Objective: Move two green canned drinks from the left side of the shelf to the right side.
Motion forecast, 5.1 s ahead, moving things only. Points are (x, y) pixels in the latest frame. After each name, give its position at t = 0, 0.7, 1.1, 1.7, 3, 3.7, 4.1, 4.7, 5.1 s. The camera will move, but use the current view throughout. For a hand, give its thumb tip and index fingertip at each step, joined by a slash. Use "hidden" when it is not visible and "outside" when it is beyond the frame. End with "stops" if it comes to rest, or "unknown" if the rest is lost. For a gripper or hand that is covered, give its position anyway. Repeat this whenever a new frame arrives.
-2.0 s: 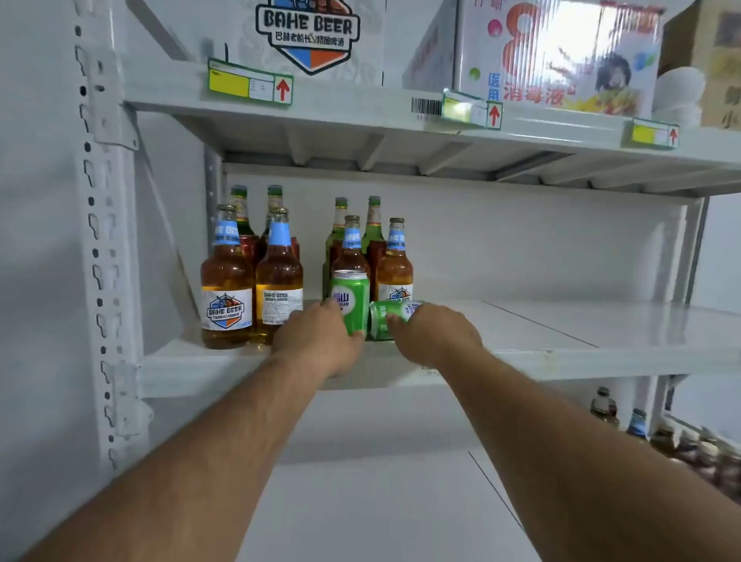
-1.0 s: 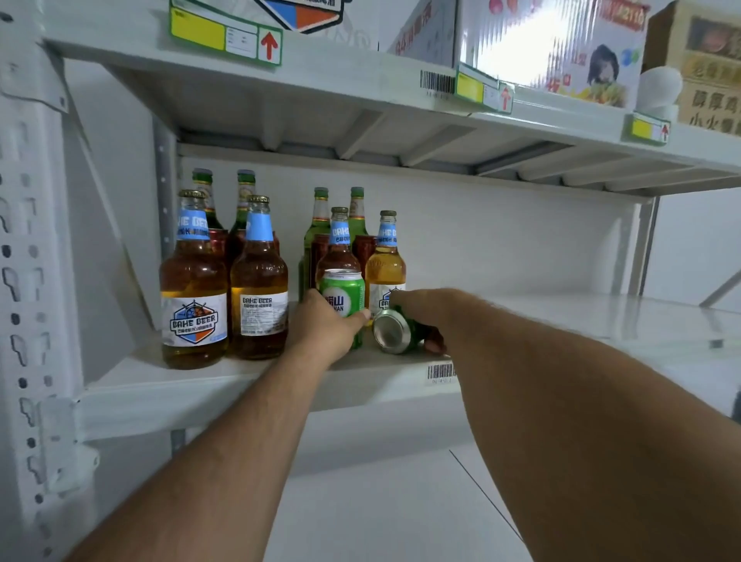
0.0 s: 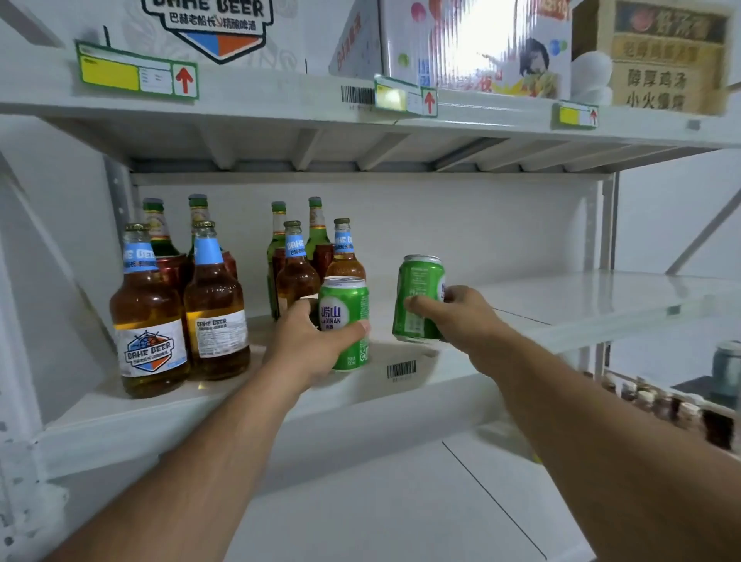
green drink can: (344, 323) (581, 302) (662, 284) (672, 266) (648, 239) (631, 234) (628, 241) (631, 245) (638, 245)
green drink can: (419, 298) (676, 275) outside (740, 247) (668, 237) (622, 245) (613, 253) (624, 250) (624, 241)
left hand: (367, 324)/(340, 307) (603, 308)/(558, 293) (686, 288)/(634, 275) (691, 268)/(652, 259) (652, 242)/(635, 237) (629, 237)/(613, 234) (626, 244)/(608, 241) (630, 250)/(611, 247) (639, 249)/(621, 244)
right hand: (406, 303)/(415, 308) (648, 283)/(663, 278) (725, 274)/(723, 269) (720, 253)/(721, 250) (654, 241)/(656, 238) (614, 251)/(614, 249) (604, 259)/(605, 256) (625, 250)/(626, 248) (638, 262)/(632, 252)

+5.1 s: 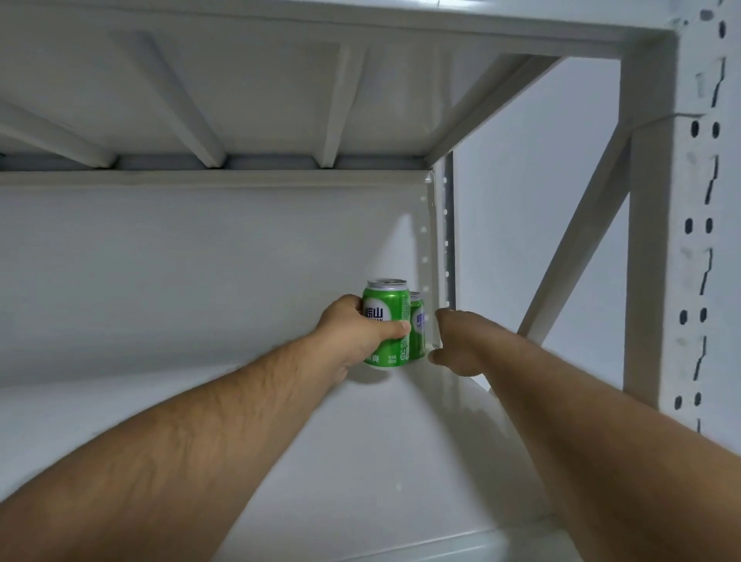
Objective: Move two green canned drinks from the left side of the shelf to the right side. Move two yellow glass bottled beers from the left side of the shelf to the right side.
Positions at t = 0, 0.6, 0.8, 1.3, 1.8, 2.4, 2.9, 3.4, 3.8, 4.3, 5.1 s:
green drink can: (386, 323) (412, 337) stops
left hand: (408, 329)/(384, 314) (435, 342)/(413, 332) (439, 345)/(415, 335) (403, 361)/(366, 318) (160, 442)/(158, 363) unknown
right hand: (429, 353)/(440, 327) (462, 373)/(457, 353) (459, 376)/(452, 352) (453, 377)/(454, 359) (276, 414)/(306, 372) unknown

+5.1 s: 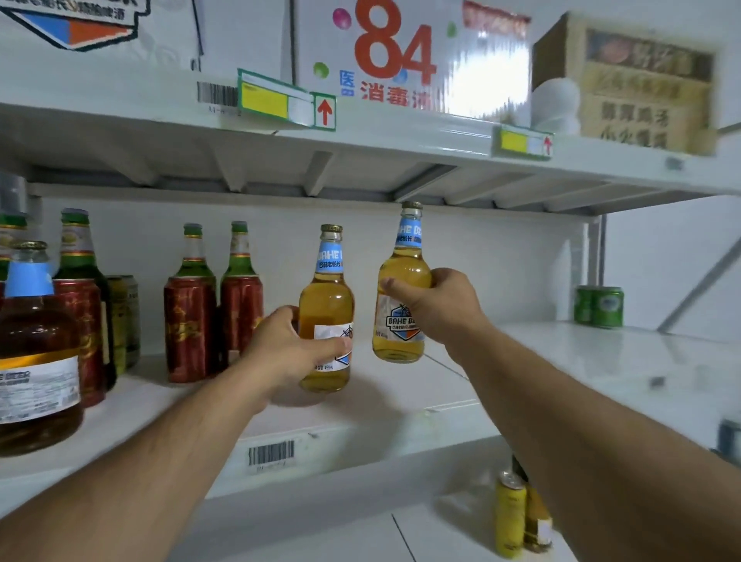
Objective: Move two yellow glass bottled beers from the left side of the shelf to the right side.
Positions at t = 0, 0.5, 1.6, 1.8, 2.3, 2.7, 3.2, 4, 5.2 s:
yellow glass beer bottle: (325, 319) (505, 312) (602, 294) (602, 293) (593, 285) (570, 287) (565, 290) (576, 292) (584, 299)
yellow glass beer bottle: (402, 293) (580, 290) (654, 281) (646, 277) (610, 277) (578, 287) (565, 295) (595, 292) hidden
left hand: (351, 345)/(328, 323) (537, 335)/(496, 312) (628, 309)/(593, 295) (627, 310)/(595, 297) (623, 297)/(587, 292) (590, 298)/(564, 290) (592, 299)/(556, 293) (594, 303)/(573, 295) (601, 310)/(581, 302)
right hand: (383, 279)/(410, 280) (568, 277)/(584, 277) (649, 271)/(655, 271) (640, 267)/(646, 270) (605, 270)/(608, 271) (573, 280)/(575, 284) (559, 290)/(561, 293) (605, 283)/(598, 275) (628, 287)/(619, 271)

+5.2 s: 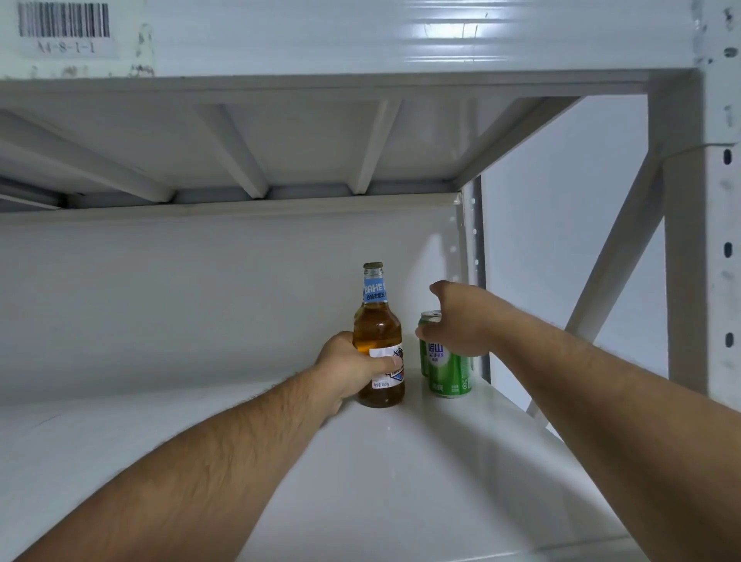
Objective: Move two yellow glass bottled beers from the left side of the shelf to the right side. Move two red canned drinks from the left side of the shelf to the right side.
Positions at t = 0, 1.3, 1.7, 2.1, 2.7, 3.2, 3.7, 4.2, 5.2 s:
left hand: (402, 365)/(384, 347) outside unknown
right hand: (419, 325)/(432, 291) outside outside outside outside outside outside outside outside

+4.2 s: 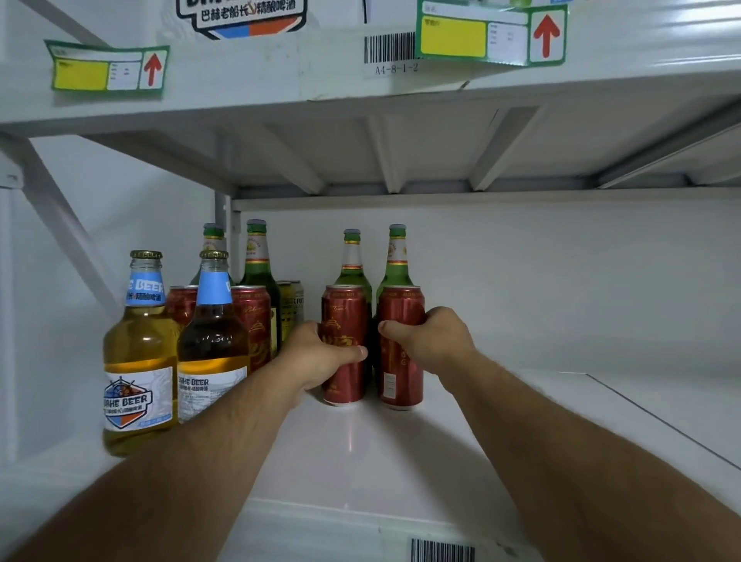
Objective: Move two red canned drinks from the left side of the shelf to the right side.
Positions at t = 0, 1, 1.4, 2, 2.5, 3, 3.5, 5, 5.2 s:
tall red drink can: (344, 344) (612, 403) outside outside outside outside outside outside outside
tall red drink can: (401, 346) outside outside outside outside outside outside outside outside
left hand: (370, 355)/(347, 333) (679, 441)/(612, 387) outside outside outside outside outside outside outside
right hand: (380, 320)/(406, 321) outside outside outside outside outside outside outside outside

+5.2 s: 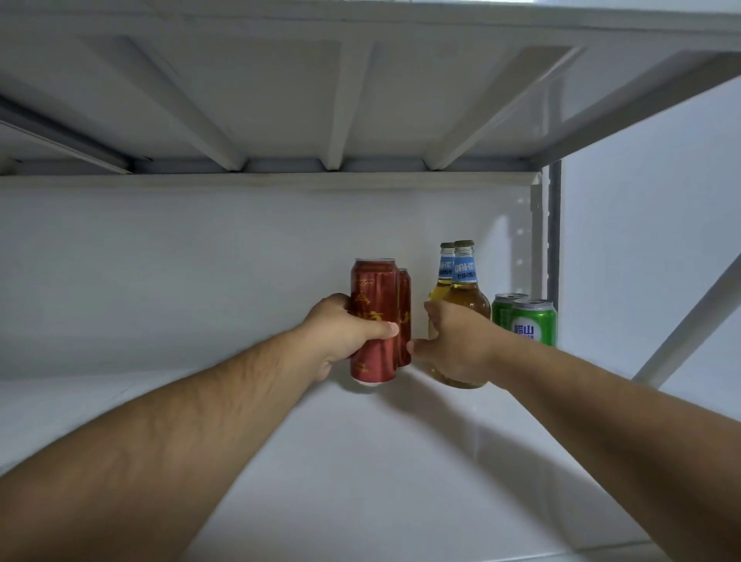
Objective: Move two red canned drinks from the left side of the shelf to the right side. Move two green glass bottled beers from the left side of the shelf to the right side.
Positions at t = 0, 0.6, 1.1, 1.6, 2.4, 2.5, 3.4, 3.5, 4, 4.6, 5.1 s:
tall red drink can: (374, 321) (404, 327) (406, 328) (406, 321) hidden hidden hidden hidden hidden hidden hidden
left hand: (397, 334)/(379, 314) (423, 340)/(403, 323) (416, 342)/(371, 315) (302, 386)/(285, 328) unknown
right hand: (412, 339)/(414, 339) (418, 358)/(429, 349) (424, 361)/(443, 362) (331, 385)/(348, 358) unknown

